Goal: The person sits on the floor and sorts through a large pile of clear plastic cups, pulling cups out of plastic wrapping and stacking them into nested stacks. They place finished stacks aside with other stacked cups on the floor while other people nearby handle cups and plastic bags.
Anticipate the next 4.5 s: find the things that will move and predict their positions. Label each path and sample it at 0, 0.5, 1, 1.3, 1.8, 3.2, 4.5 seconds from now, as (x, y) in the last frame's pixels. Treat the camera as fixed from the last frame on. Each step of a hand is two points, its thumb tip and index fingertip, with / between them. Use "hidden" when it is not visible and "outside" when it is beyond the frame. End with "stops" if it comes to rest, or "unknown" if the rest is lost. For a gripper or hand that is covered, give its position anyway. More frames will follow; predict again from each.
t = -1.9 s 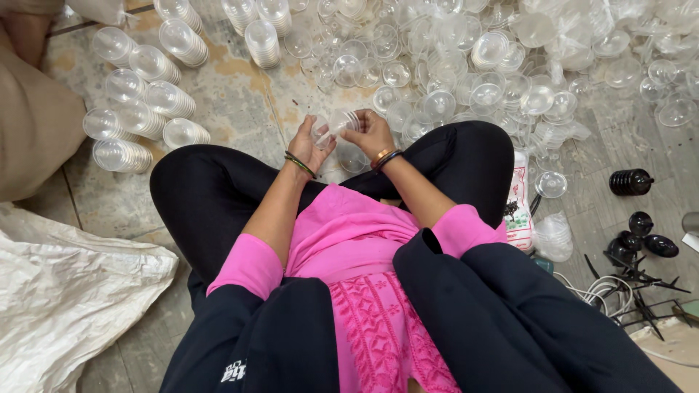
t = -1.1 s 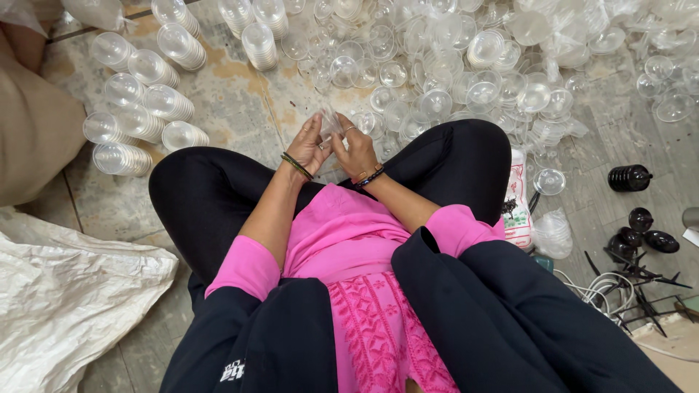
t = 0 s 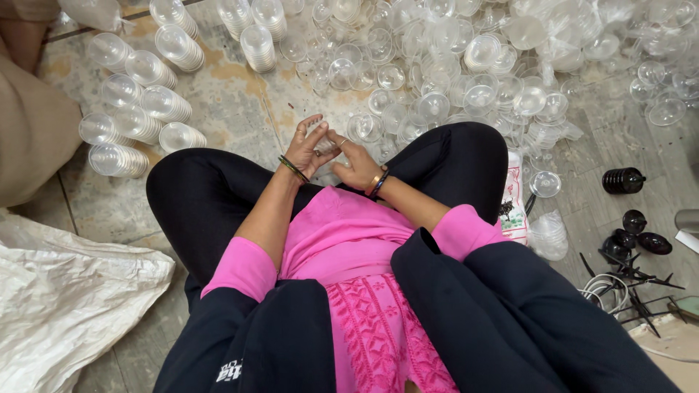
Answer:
stack of clear plastic cups: (321, 140) (312, 135) (326, 135) (328, 136) (329, 131) (320, 130) (307, 133)
left hand: (326, 123)/(322, 113) (321, 111)/(308, 110) (332, 122)/(328, 116) (336, 127)/(331, 113) (344, 131)/(335, 111) (322, 115)/(313, 110) (319, 114)/(306, 115)
right hand: (333, 159)/(327, 127) (359, 116)/(354, 114) (337, 127)/(337, 123) (337, 134)/(332, 129) (339, 128)/(338, 124) (334, 130)/(324, 126) (342, 136)/(342, 133)

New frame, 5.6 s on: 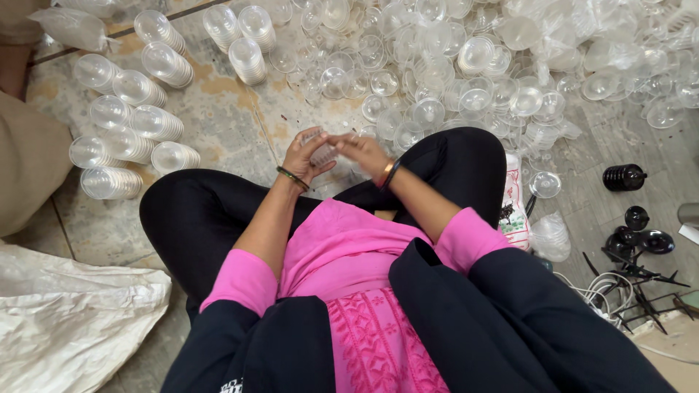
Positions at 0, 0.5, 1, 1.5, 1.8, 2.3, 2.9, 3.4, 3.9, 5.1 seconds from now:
clear plastic cup: hidden (361, 138) (346, 154) hidden hidden hidden hidden hidden hidden hidden
clear plastic cup: hidden hidden hidden hidden hidden (351, 127) (350, 137) (339, 148) hidden hidden
left hand: (324, 136)/(319, 130) (318, 130)/(311, 131) (332, 142)/(330, 134) (322, 134)/(319, 133) (326, 136)/(320, 132) (317, 133)/(318, 133) (313, 127)/(313, 129) (320, 134)/(324, 133) (315, 129)/(316, 129) (320, 133)/(322, 132)
right hand: (335, 141)/(326, 132) (364, 127)/(368, 124) (342, 148)/(336, 138) (336, 144)/(336, 137) (342, 144)/(340, 138) (325, 166)/(325, 143) (350, 126)/(347, 121) (340, 147)/(341, 134) (342, 149)/(337, 128) (338, 145)/(335, 136)

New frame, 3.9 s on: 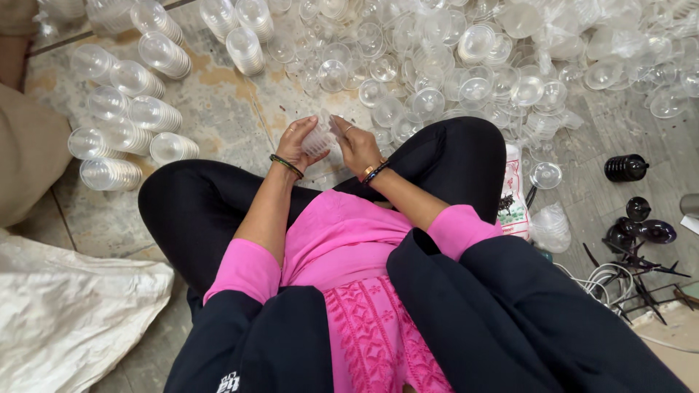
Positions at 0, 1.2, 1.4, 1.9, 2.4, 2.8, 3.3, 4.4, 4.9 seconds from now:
right hand: (340, 137)/(335, 116) (336, 133)/(333, 125) (332, 139)/(330, 124) (328, 142)/(331, 122) (356, 109)/(354, 100) (349, 130)/(349, 126) (343, 128)/(340, 117) (342, 118)/(337, 113) (336, 124)/(333, 116)

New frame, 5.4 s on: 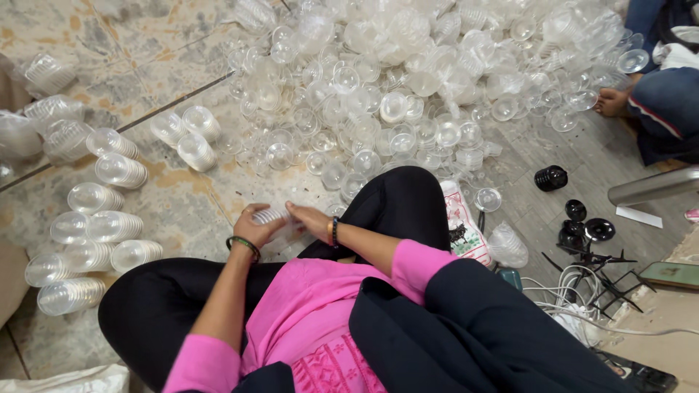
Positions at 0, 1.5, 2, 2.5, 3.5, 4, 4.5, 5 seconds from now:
stack of clear plastic cups: (270, 218) hidden hidden (146, 231) stops
stack of clear plastic cups: hidden hidden hidden (283, 213) (289, 215) (280, 217) (297, 208) (296, 205)
left hand: (286, 219)/(270, 204) (314, 207)/(309, 178) (267, 209)/(278, 209) (264, 199)/(283, 200) (296, 207)/(286, 201) (276, 193)/(278, 200) (287, 197)/(290, 195) (285, 196)/(291, 194)
right hand: (280, 196)/(275, 215) (341, 162)/(345, 131) (292, 206)/(296, 166) (282, 226)/(279, 194) (293, 218)/(288, 217) (307, 186)/(305, 173) (299, 202)/(295, 190) (308, 195)/(299, 187)

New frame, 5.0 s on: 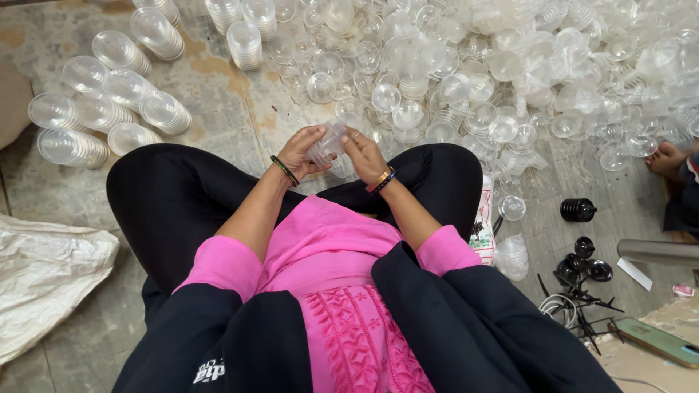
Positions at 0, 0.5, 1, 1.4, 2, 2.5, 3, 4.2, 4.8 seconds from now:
stack of clear plastic cups: (328, 143) (316, 142) (316, 147) (312, 144) (307, 136) (317, 146) (306, 150) (211, 88) (184, 96)
clear plastic cup: hidden hidden hidden (349, 112) (351, 110) (343, 136) hidden hidden hidden
left hand: (321, 129)/(324, 129) (313, 129)/(315, 126) (314, 126)/(319, 126) (321, 135)/(316, 124) (312, 121)/(304, 119) (319, 136)/(321, 124) (306, 137)/(309, 128) (226, 109)/(232, 94) (321, 155)/(309, 139)
right hand: (344, 137)/(336, 126) (331, 147)/(331, 132) (327, 153)/(332, 138) (337, 128)/(336, 127) (351, 102)/(355, 98) (341, 135)/(349, 117) (328, 152)/(323, 131) (350, 129)/(350, 119) (347, 132)/(348, 127)

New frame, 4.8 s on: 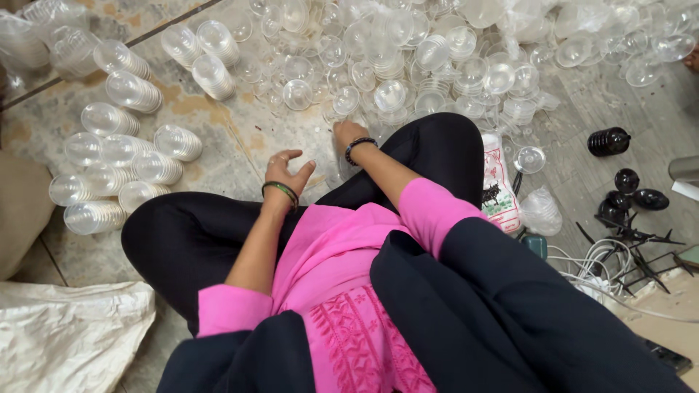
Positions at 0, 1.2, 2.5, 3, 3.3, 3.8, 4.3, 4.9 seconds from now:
left hand: (314, 162)/(299, 149) (294, 136)/(306, 140) (295, 139)/(287, 138) (311, 151)/(314, 142) (302, 140)/(298, 133) (297, 136)/(300, 138) (290, 135)/(295, 133) (304, 141)/(305, 132)
right hand: (335, 131)/(335, 125) (306, 159)/(303, 153) (346, 122)/(344, 119) (328, 151)/(317, 147) (317, 141)/(314, 129) (307, 159)/(302, 147) (300, 153)/(297, 137) (315, 139)/(311, 137)

